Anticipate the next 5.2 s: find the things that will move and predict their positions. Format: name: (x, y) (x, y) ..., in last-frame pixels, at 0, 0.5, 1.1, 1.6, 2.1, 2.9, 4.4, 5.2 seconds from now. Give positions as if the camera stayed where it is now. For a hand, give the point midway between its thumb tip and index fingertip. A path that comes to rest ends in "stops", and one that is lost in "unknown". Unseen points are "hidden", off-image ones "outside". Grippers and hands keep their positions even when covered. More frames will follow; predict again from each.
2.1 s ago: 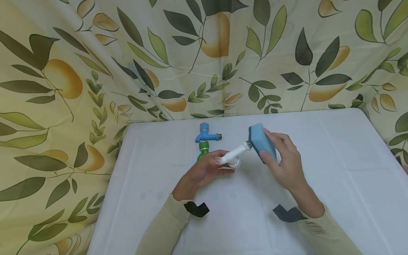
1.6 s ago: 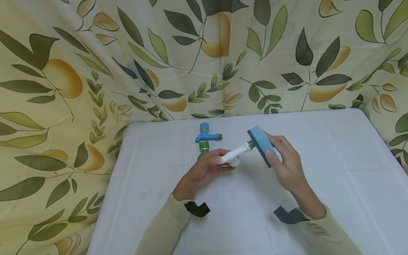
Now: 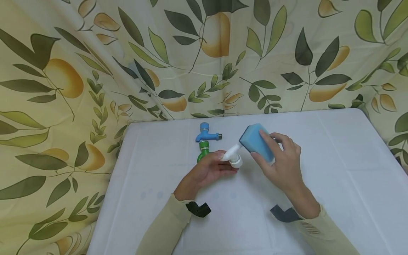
white plastic faucet: (233, 154) (234, 160) (227, 154) (225, 149) (224, 147) (225, 150) (228, 151) (235, 155)
left hand: (236, 155) (240, 159) (236, 151) (236, 148) (232, 147) (232, 152) (236, 154) (238, 156)
right hand: (264, 143) (262, 145) (261, 145) (264, 147) (265, 146) (256, 149) (259, 147) (260, 146)

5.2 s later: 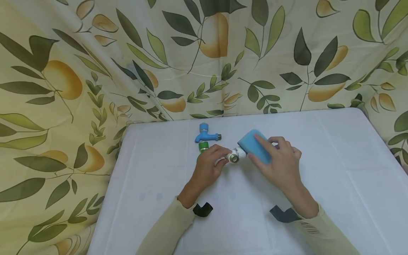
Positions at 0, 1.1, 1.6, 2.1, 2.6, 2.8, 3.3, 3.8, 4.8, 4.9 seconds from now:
white plastic faucet: (235, 155) (236, 160) (236, 162) (231, 151) (228, 150) (227, 149) (224, 148) (223, 148) (236, 151) (238, 151)
blue sponge: (256, 147) (251, 148) (250, 149) (256, 144) (252, 147) (251, 148) (251, 149) (251, 148) (267, 141) (268, 141)
left hand: (238, 156) (239, 157) (239, 158) (236, 153) (234, 152) (234, 151) (232, 149) (231, 149) (243, 152) (245, 153)
right hand: (259, 146) (257, 146) (256, 147) (262, 140) (260, 142) (260, 144) (258, 148) (258, 150) (273, 141) (275, 141)

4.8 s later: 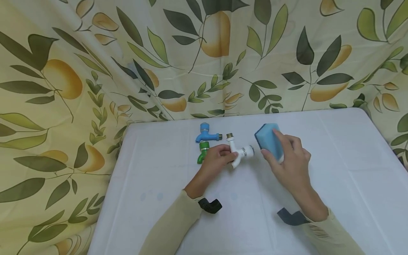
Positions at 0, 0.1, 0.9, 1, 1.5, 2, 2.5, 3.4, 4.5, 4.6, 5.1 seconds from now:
white plastic faucet: (237, 152) (239, 152) (228, 175) (226, 177) (223, 180) stops
green plastic faucet: (204, 152) (204, 152) (204, 152) (204, 152) (204, 152) (204, 152) (204, 152) (207, 155) (208, 159) stops
left hand: (244, 153) (246, 153) (234, 174) (232, 175) (228, 176) (225, 176) (217, 165) (212, 151) (212, 156) stops

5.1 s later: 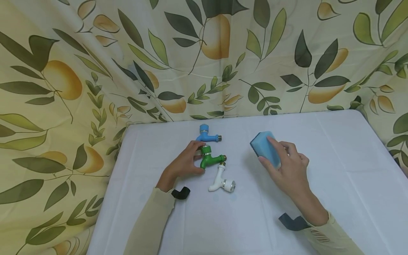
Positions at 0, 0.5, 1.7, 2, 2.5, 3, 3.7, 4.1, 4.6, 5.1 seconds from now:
green plastic faucet: (210, 159) (212, 156) (228, 159) (227, 159) (228, 160) (228, 161) (230, 156) (226, 162) (230, 157) (228, 158)
blue sponge: (265, 149) (262, 150) (247, 152) (244, 153) (243, 152) (242, 152) (250, 149) (240, 155) (251, 146) (244, 153)
left hand: (213, 157) (215, 155) (232, 157) stops
right hand: (271, 149) (268, 150) (252, 154) (248, 155) (247, 154) (246, 154) (253, 152) (243, 158) (255, 148) (249, 154)

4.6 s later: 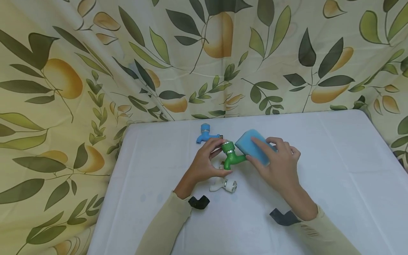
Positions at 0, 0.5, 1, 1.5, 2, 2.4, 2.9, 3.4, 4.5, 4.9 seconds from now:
green plastic faucet: (232, 157) (230, 158) (231, 154) (227, 149) (229, 149) (226, 148) (229, 148) stops
blue sponge: (254, 147) (246, 153) (256, 148) (248, 153) (255, 148) (249, 153) (256, 147) (252, 150) (264, 143) (260, 145)
left hand: (236, 156) (237, 156) (235, 152) (236, 150) (234, 149) (236, 150) (233, 149) stops
right hand: (257, 149) (251, 155) (261, 152) (251, 155) (258, 149) (252, 154) (259, 148) (255, 151) (270, 145) (267, 147)

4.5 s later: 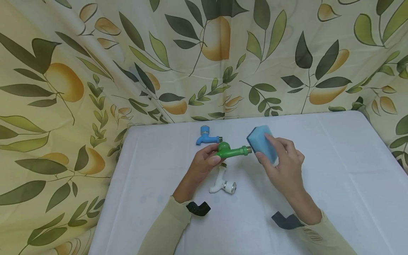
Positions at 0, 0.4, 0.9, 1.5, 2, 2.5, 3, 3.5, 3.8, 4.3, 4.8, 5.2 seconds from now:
blue sponge: (262, 144) (259, 146) (259, 143) (257, 146) (242, 157) (245, 153) (246, 152) (240, 155) (251, 147) (242, 155) (253, 144) (244, 153)
left hand: (229, 150) (229, 149) (237, 157) (232, 152) (231, 147) (232, 147) (233, 147) stops
right hand: (268, 146) (265, 148) (266, 145) (264, 148) (247, 160) (249, 156) (249, 154) (244, 158) (254, 149) (246, 158) (255, 145) (247, 155)

